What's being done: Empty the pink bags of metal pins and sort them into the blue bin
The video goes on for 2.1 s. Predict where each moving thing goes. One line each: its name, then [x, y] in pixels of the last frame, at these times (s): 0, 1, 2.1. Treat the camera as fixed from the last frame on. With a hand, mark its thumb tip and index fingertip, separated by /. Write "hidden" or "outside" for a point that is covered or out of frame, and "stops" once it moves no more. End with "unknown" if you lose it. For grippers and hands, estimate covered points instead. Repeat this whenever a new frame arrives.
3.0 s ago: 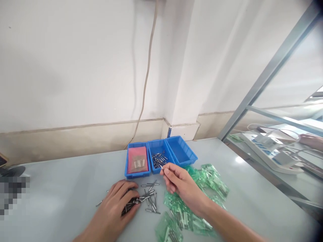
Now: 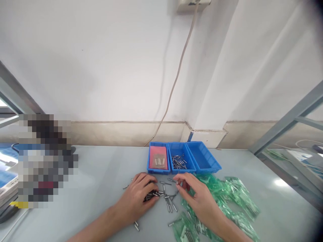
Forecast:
small metal pin: [174, 181] [182, 180] [182, 173]
right hand: [179, 185]/[174, 181] [183, 178]/[181, 183] [182, 175]/[183, 179]

